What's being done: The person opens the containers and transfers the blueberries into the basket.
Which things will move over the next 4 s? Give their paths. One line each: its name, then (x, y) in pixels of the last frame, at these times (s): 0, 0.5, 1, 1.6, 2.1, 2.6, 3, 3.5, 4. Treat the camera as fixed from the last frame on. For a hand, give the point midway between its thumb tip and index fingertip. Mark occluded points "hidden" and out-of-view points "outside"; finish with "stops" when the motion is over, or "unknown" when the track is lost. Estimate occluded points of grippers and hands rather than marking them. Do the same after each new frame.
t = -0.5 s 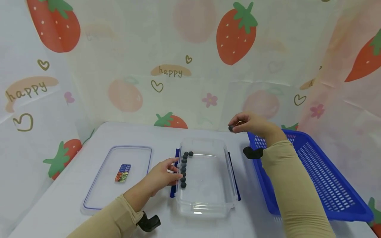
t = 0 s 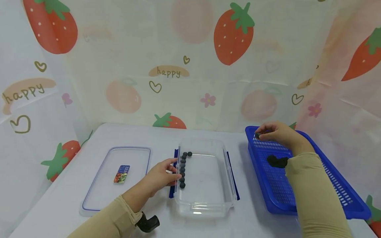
dark blueberry: (257, 136) (267, 145) (271, 155) (277, 175) stops
right hand: (250, 134) (260, 145) (263, 154) (266, 155) (263, 141) (236, 130) (212, 132) (193, 138) (190, 145)

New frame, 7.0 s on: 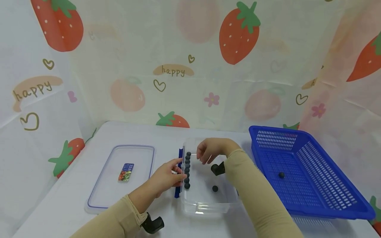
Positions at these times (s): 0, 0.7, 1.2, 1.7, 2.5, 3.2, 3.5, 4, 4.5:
dark blueberry: (215, 188) (215, 188) (215, 188) (215, 188) (204, 201) (194, 214) (189, 212) (186, 210) hidden
right hand: (197, 158) (200, 162) (207, 171) (214, 181) (213, 195) (199, 200) (194, 199) stops

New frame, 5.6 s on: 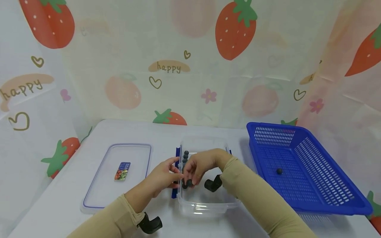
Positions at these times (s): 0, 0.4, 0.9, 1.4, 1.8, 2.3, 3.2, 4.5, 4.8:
dark blueberry: (190, 183) (205, 161) (243, 147) (271, 149) (270, 157) hidden hidden hidden hidden
right hand: (188, 179) (202, 160) (237, 146) (263, 149) (263, 156) (263, 157) (234, 134) (189, 152) (189, 152)

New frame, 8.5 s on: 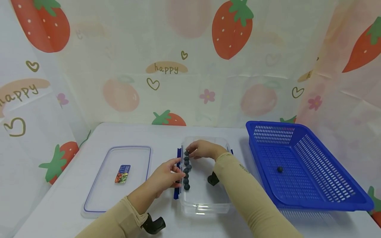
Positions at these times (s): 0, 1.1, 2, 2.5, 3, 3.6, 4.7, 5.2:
dark blueberry: (187, 153) (186, 153) (197, 132) (228, 123) (263, 131) (264, 150) hidden hidden
right hand: (185, 152) (185, 151) (195, 132) (225, 124) (255, 132) (257, 149) (260, 137) (235, 127)

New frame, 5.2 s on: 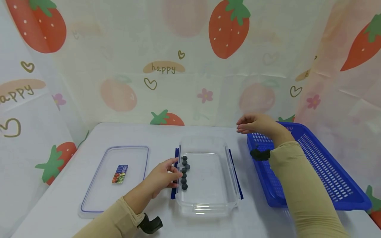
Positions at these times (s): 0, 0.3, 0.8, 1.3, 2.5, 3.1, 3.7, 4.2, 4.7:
dark blueberry: (185, 158) (185, 158) (185, 158) (185, 158) (185, 155) (184, 152) (185, 148) (190, 135) (211, 120)
right hand: (232, 126) (212, 131) (188, 141) (186, 151) (184, 152) (183, 150) (184, 146) (189, 135) (208, 122)

